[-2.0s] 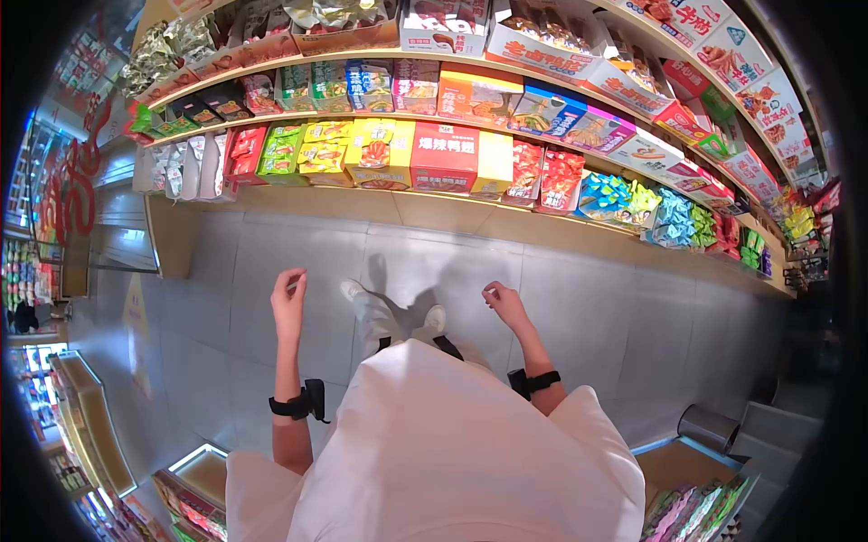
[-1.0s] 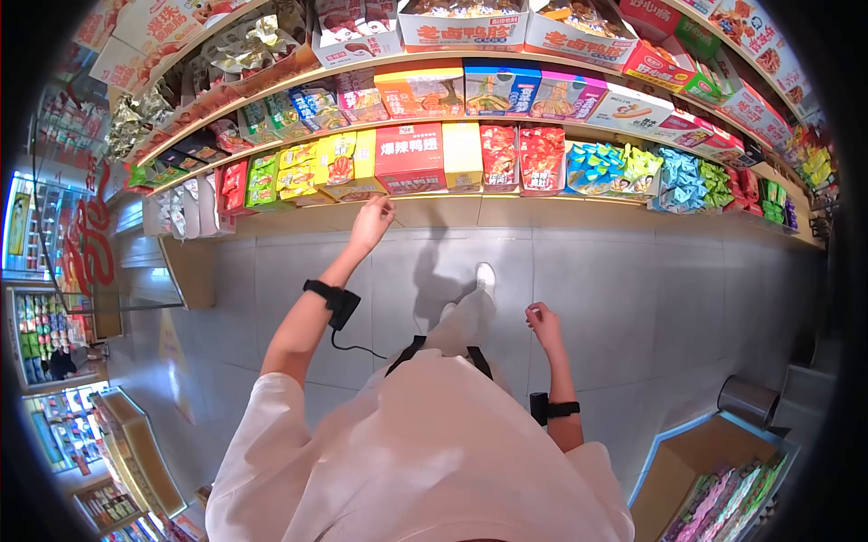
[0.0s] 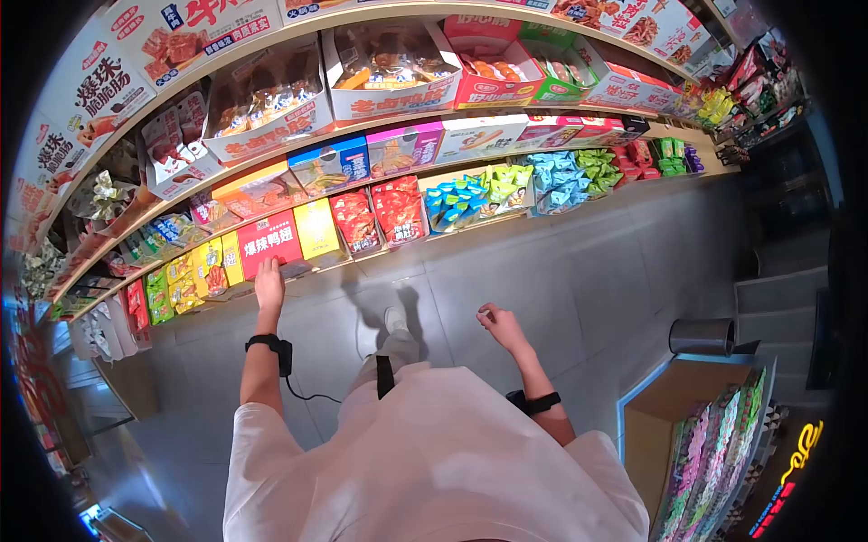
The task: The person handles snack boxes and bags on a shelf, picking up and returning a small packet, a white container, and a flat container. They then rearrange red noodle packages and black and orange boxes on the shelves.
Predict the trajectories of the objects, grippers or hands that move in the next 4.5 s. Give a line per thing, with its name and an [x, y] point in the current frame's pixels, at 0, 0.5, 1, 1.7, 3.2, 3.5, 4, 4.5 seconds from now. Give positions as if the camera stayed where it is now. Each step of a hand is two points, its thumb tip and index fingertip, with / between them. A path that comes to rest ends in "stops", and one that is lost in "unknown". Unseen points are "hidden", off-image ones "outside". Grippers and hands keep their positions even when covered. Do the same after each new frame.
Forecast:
left hand: [277, 272]/[276, 260] [278, 266]/[281, 255] [276, 275]/[282, 262] [280, 274]/[274, 250] [279, 195]/[260, 168] [287, 180]/[272, 164] stops
right hand: [479, 315]/[482, 312] [510, 329]/[512, 328] [495, 331]/[497, 329] [488, 330]/[489, 329] [398, 180]/[400, 146] [401, 167]/[406, 126] [400, 176]/[407, 126] [403, 175]/[409, 126]

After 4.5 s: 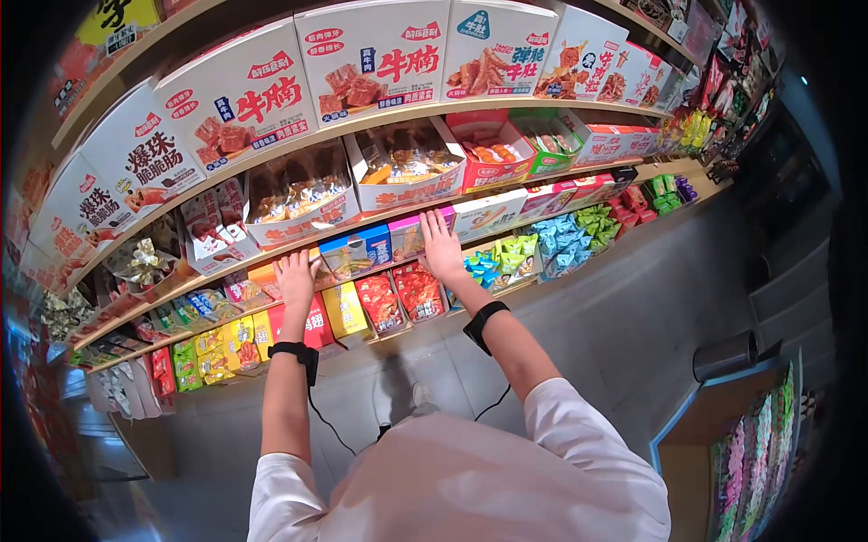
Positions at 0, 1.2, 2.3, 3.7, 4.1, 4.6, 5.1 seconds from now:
clear braised duck snack packet: hidden [391, 174] [399, 161] [355, 309] [356, 311] [339, 329] [345, 293]
left hand: [319, 262]/[303, 249] [318, 282]/[303, 250] [320, 284]/[303, 250] [332, 287]/[364, 277] [336, 285]/[367, 280] [318, 309]/[345, 301] [312, 278]/[347, 265]
right hand: [422, 257]/[425, 212] [408, 187]/[406, 182] [424, 153]/[422, 158] [387, 312]/[394, 313] [414, 232]/[418, 233] [407, 177]/[397, 147] [363, 286]/[367, 280]

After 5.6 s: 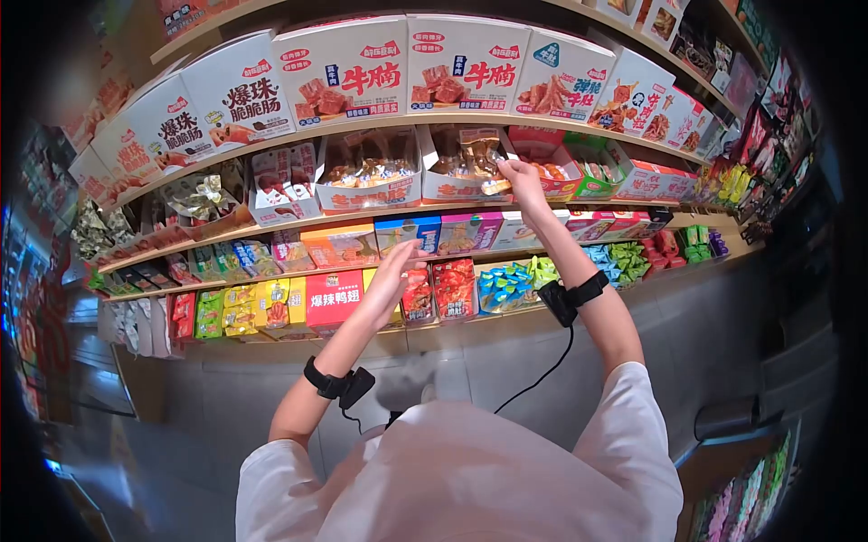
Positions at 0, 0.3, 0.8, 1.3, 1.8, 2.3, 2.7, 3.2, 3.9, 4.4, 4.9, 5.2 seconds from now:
white and green fish snack pouch: hidden hidden hidden hidden hidden hidden [724, 122] [724, 122] [724, 122] [724, 119] [714, 135] [724, 141]
left hand: [409, 246]/[422, 242] [393, 263]/[403, 258] [382, 277]/[392, 277] [402, 272]/[413, 273] [465, 253]/[472, 256] [561, 242]/[563, 247] [627, 215]/[625, 208] [652, 197]/[650, 188] [654, 191]/[652, 184] [660, 178]/[659, 172] [695, 157]/[687, 148] [724, 141]/[719, 126]
right hand: [498, 161]/[492, 171] [496, 149]/[504, 152] [475, 153]/[483, 151] [479, 152]/[483, 146] [537, 220]/[537, 199] [628, 312]/[630, 301] [664, 307]/[665, 299] [699, 265]/[699, 261] [737, 154]/[722, 154] [730, 127]/[723, 127] [730, 145]/[721, 143] [737, 145]/[728, 143]

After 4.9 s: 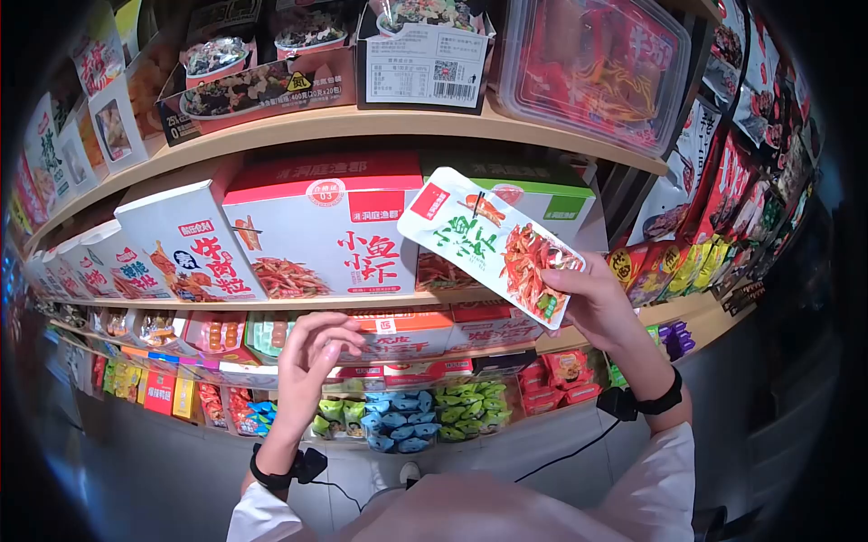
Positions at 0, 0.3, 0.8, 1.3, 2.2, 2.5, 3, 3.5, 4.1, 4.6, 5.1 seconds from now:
white and green fish snack pouch: [491, 247] [510, 264] [557, 204] [537, 185] [525, 182] [517, 173] stops
white and blue fish snack pouch: hidden hidden hidden [631, 255] [631, 255] [631, 255] [623, 225] [615, 220] [614, 220] [597, 220] [599, 219]
left hand: [339, 344]/[341, 315] [437, 288]/[433, 233] [507, 186]/[502, 168] [495, 201]/[487, 178] [485, 199]/[474, 163] [480, 267]/[487, 226] [432, 314]/[432, 284] [409, 329]/[407, 304] [400, 334]/[404, 313] unknown
right hand: [547, 270]/[525, 264] [573, 265]/[544, 261] [617, 230]/[602, 241] [616, 208]/[594, 182] [607, 201]/[602, 182] [616, 197]/[614, 175] [591, 178]/[590, 161] [593, 170]/[589, 157] [594, 172]/[593, 158] [575, 161]/[571, 150] [574, 155]/[579, 126]

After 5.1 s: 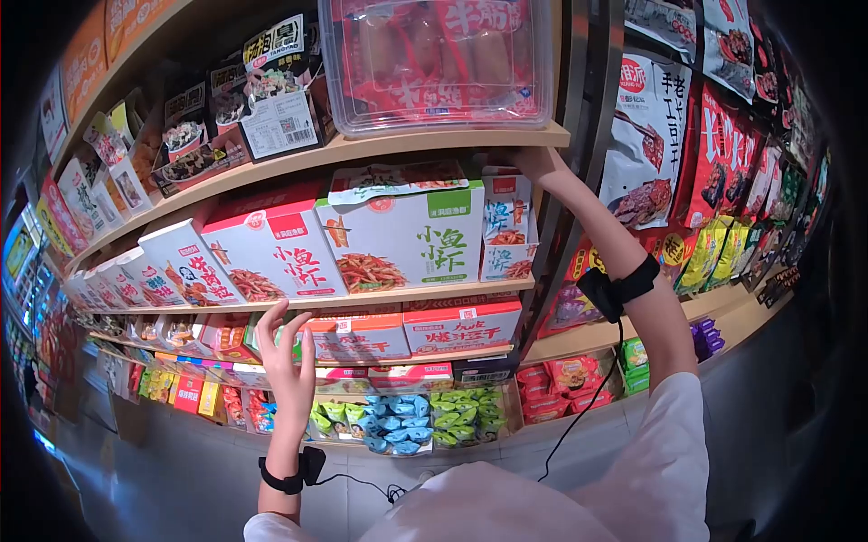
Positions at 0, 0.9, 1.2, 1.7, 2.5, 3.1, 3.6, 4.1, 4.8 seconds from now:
black snack pouch: [278, 70] [278, 70] [278, 70] [278, 70] [285, 67] [258, 59] [129, 118] [123, 72] [261, 50]
left hand: [307, 334]/[307, 316] [305, 347]/[301, 332] [305, 348]/[300, 333] [298, 348]/[296, 331] [326, 51]/[246, 21] [296, 34]/[228, 17] [70, 120]/[170, 14] [149, 34]/[73, 74] [296, 44]/[235, 17]
right hand: [493, 149]/[494, 120] [508, 140]/[499, 127] [507, 138]/[502, 124] [504, 154]/[498, 133] [500, 196]/[506, 184] [503, 236]/[501, 194] [510, 244]/[510, 213] [494, 257]/[489, 237] [513, 266]/[509, 249]

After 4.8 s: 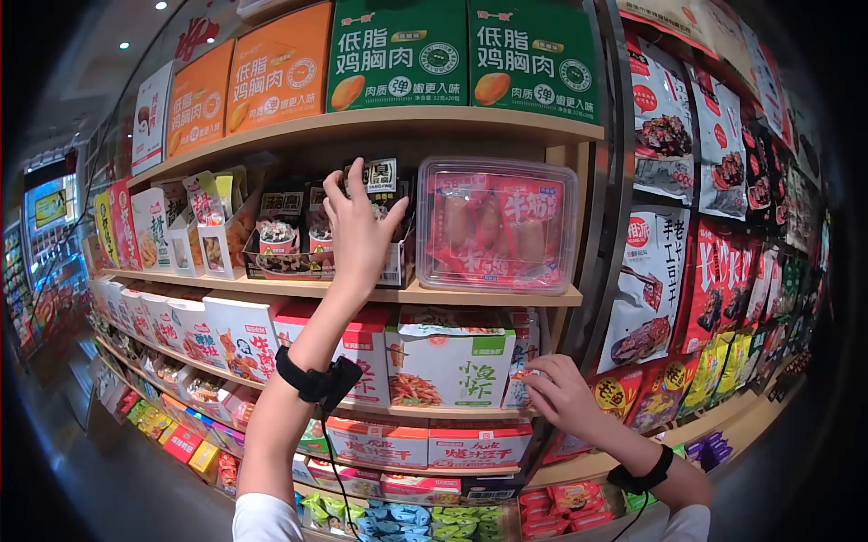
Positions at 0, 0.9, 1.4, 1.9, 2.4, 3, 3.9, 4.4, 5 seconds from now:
black snack pouch: [376, 201] [388, 220] [431, 247] hidden hidden hidden hidden hidden hidden
red instant noodle packet: [576, 499] [576, 499] [576, 499] [576, 499] [576, 499] [576, 499] [576, 499] [575, 494] [589, 465]
left hand: [399, 202]/[358, 162] [405, 216]/[360, 181] [430, 360]/[411, 334] [496, 504]/[506, 495] [509, 530]/[517, 522] outside outside [558, 510]/[548, 507] [574, 473]/[567, 469]
right hand: [531, 392]/[530, 380] [541, 434]/[541, 423] [545, 493]/[546, 487] outside outside outside [601, 535]/[599, 532] [594, 498]/[591, 496] [601, 471]/[601, 466]

